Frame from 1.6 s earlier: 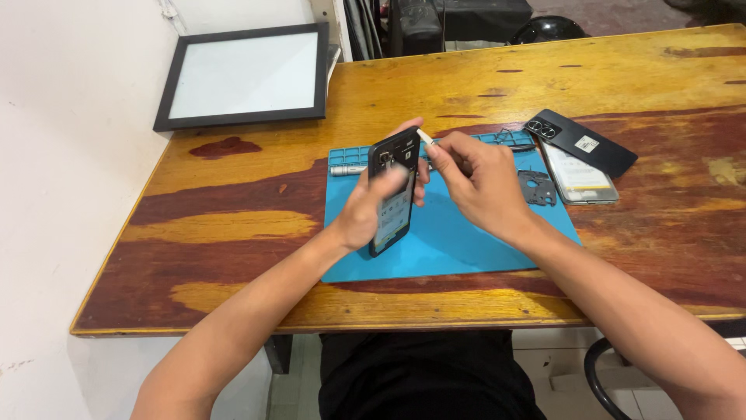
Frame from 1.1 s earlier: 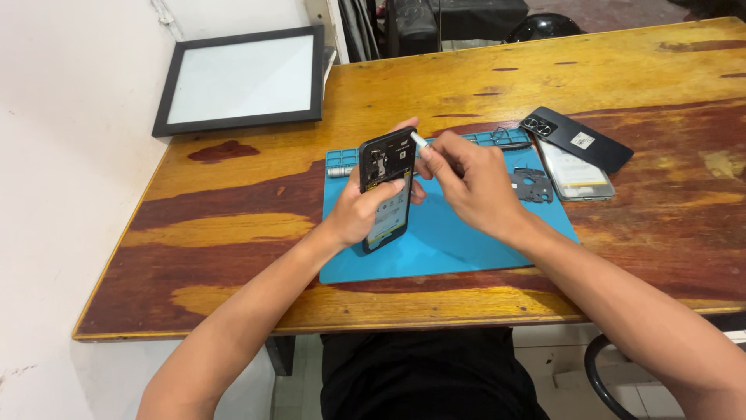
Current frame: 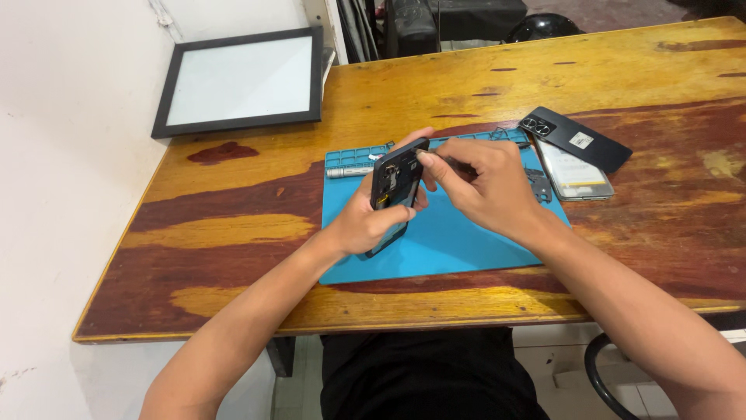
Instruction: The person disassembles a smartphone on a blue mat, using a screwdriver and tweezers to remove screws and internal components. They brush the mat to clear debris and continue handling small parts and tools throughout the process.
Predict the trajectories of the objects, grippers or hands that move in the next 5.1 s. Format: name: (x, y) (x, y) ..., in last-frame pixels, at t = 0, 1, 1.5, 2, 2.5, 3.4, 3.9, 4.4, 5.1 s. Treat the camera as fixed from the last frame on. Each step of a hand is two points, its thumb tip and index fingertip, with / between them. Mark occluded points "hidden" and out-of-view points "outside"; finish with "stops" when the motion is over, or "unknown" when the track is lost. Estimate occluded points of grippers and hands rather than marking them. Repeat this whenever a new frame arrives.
opened black smartphone: (395, 194) (392, 190) (366, 183) (367, 181) (367, 182) (384, 182) (379, 178) (346, 162) (325, 155)
thin metal pry tool: (429, 154) (429, 162) (417, 168) (421, 177) (422, 176) (415, 191) (418, 199) (422, 208) (454, 155)
left hand: (409, 216)/(427, 135) (404, 208)/(424, 132) (370, 156)/(382, 120) (373, 162)/(386, 126) (370, 173)/(392, 145) (369, 144)/(359, 125) (374, 142)/(349, 140) (322, 122)/(312, 126) (299, 124)/(293, 129)
right hand: (422, 160)/(432, 173) (419, 168)/(428, 170) (418, 173)/(424, 171) (416, 180)/(418, 176) (416, 182)/(418, 177) (414, 212)/(415, 186) (396, 211)/(434, 220) (443, 195)/(440, 188) (457, 157)/(455, 133)

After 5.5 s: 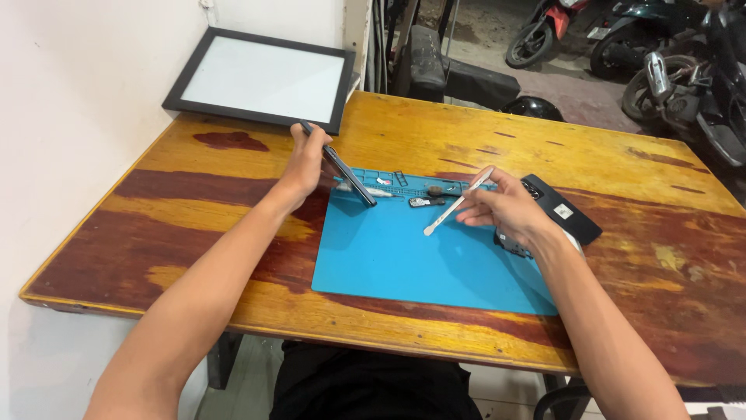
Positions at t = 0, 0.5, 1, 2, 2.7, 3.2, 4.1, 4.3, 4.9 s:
opened black smartphone: (340, 167) (341, 167) (343, 169) (354, 173) (349, 166) (353, 168) (349, 160) stops
thin metal pry tool: (458, 202) (458, 204) (451, 206) (497, 196) hidden hidden hidden hidden (455, 241)
small black brush: (457, 195) (457, 195) (457, 195) (471, 199) (407, 220) (392, 232) (408, 243) (412, 266) (429, 257)
left hand: (323, 132)/(317, 138) (324, 130)/(322, 137) (327, 130)/(324, 139) (341, 139)/(332, 140) (331, 131)/(320, 138) (338, 129)/(321, 131) stops
right hand: (471, 191)/(470, 186) (469, 191)/(469, 187) (461, 193)/(461, 191) (488, 199)/(496, 187) (419, 229)/(405, 214) (407, 242)/(388, 227) (427, 251)/(414, 244) (431, 267)/(417, 260) (446, 259)/(437, 261)

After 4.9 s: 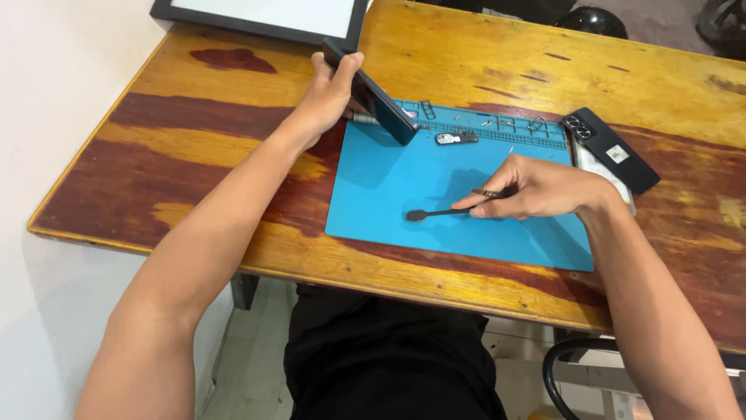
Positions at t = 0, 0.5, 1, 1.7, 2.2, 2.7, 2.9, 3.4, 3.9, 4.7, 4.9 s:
thin metal pry tool: (490, 194) (509, 185) (508, 158) (512, 159) (527, 157) (551, 127) (565, 118) (571, 117) (537, 138) (478, 173) (464, 211)
small black brush: (457, 210) (475, 205) (474, 165) (481, 173) (499, 180) (517, 140) (534, 134) (535, 138) (499, 146) (451, 182) (433, 225)
left hand: (359, 54)/(344, 60) (358, 54)/(343, 62) (363, 56)/(345, 61) (364, 59)/(345, 63) (365, 59)/(345, 65) (363, 60)/(345, 70) (360, 59)/(335, 68) (355, 53)/(336, 69) (357, 50)/(336, 62) (353, 52)/(331, 65) (353, 53)/(328, 63)
right hand: (477, 213)/(467, 215) (497, 200)/(500, 212) (493, 176)/(505, 188) (499, 181)/(495, 191) (516, 182)/(503, 185) (526, 142)/(531, 156) (545, 115)/(541, 132) (552, 122)/(581, 163) (505, 143)/(512, 162) (455, 186)/(485, 208) (445, 221)/(479, 236)

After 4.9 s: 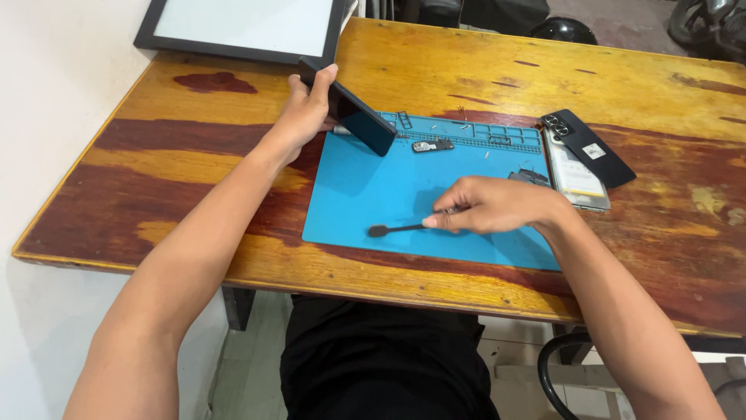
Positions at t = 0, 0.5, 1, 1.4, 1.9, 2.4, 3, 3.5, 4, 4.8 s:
opened black smartphone: (351, 112) (351, 112) (350, 112) (351, 113) (351, 109) (352, 109) (353, 113) (355, 127) (389, 153) (398, 186)
thin metal pry tool: (449, 211) (457, 198) (464, 184) (457, 181) (447, 177) (467, 170) (478, 211) (487, 198) (496, 186) (440, 179)
small black brush: (420, 226) (427, 227) (465, 195) (446, 201) (449, 179) (463, 177) (467, 236) (435, 229) (512, 205) (504, 224)
left hand: (333, 66)/(312, 77) (331, 68)/(311, 78) (333, 68)/(312, 78) (335, 67)/(313, 76) (333, 68)/(314, 78) (334, 67)/(312, 76) (334, 68)/(313, 77) (342, 93)/(332, 70) (383, 142)/(369, 106) (363, 193)/(376, 159)
right hand: (430, 222)/(464, 235) (432, 225)/(464, 238) (451, 202)/(480, 224) (438, 200)/(461, 223) (427, 183)/(446, 202) (446, 179)/(474, 200) (467, 235)/(492, 243) (434, 247)/(462, 249) (487, 226)/(506, 211) (424, 227)/(437, 177)

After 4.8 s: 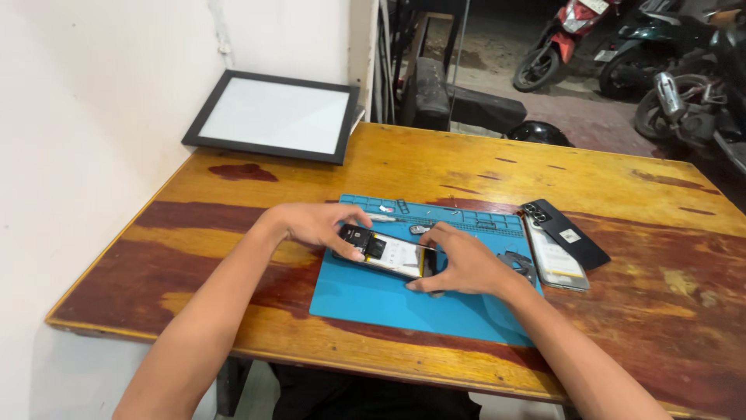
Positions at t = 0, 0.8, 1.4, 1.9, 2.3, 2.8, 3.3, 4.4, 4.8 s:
opened black smartphone: (388, 253) (383, 260) (375, 265) stops
thin metal pry tool: (427, 246) (428, 254) (432, 239) (442, 226) (436, 224) (445, 226) (440, 223) (455, 224) (452, 227)
small black and silver phone module: (421, 229) (421, 229) (421, 229) (425, 231) (407, 233) (409, 244) (411, 235) (431, 230) (429, 230)
left hand: (357, 260)/(369, 229) (347, 281)/(361, 236) (374, 231)/(359, 227) (391, 240)/(388, 225) (400, 248)/(403, 218) (406, 246)/(406, 238) (405, 226)/(405, 224) (375, 224)/(378, 208) (366, 209)/(369, 204)
right hand: (413, 291)/(424, 245) (416, 300)/(417, 247) (420, 256)/(421, 236) (436, 238)/(438, 227) (428, 233)/(432, 230) (428, 237)/(428, 235) (429, 231)/(429, 230) (446, 229)/(445, 222) (445, 232)/(443, 225)

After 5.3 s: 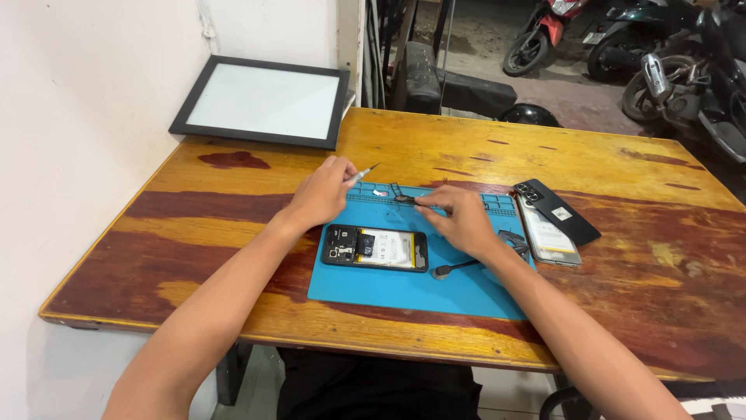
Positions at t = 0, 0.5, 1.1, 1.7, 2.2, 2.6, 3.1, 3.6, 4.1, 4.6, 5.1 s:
thin metal pry tool: (424, 205) (438, 209) (426, 211) (433, 208) (413, 214) (431, 199) (421, 200) (443, 195) (439, 213) (434, 231) (413, 253)
small black and silver phone module: (409, 201) (416, 205) (399, 205) (406, 205) (388, 207) (403, 196) (387, 190) (415, 209) (411, 258) (401, 251) (387, 254)
silver precision screwdriver: (357, 177) (356, 182) (354, 191) (358, 190) (357, 190) (355, 188) (353, 189) (344, 194) (329, 203) stops
left hand: (351, 183)/(352, 176) (352, 188)/(350, 179) (353, 196)/(355, 186) (355, 195)/(357, 186) (355, 196)/(357, 186) (357, 195)/(359, 183) (358, 192)/(358, 184) (379, 188)/(388, 184) (417, 252)/(410, 246) (405, 246)/(398, 243) (393, 246)/(382, 244)
right hand: (420, 211)/(419, 200) (431, 215)/(426, 200) (419, 216)/(414, 201) (423, 214)/(419, 199) (404, 219)/(398, 206) (421, 204)/(416, 191) (408, 204)/(404, 192) (431, 198)/(428, 198) (420, 236)/(412, 229) (442, 243)/(430, 237) (428, 258)/(418, 254)

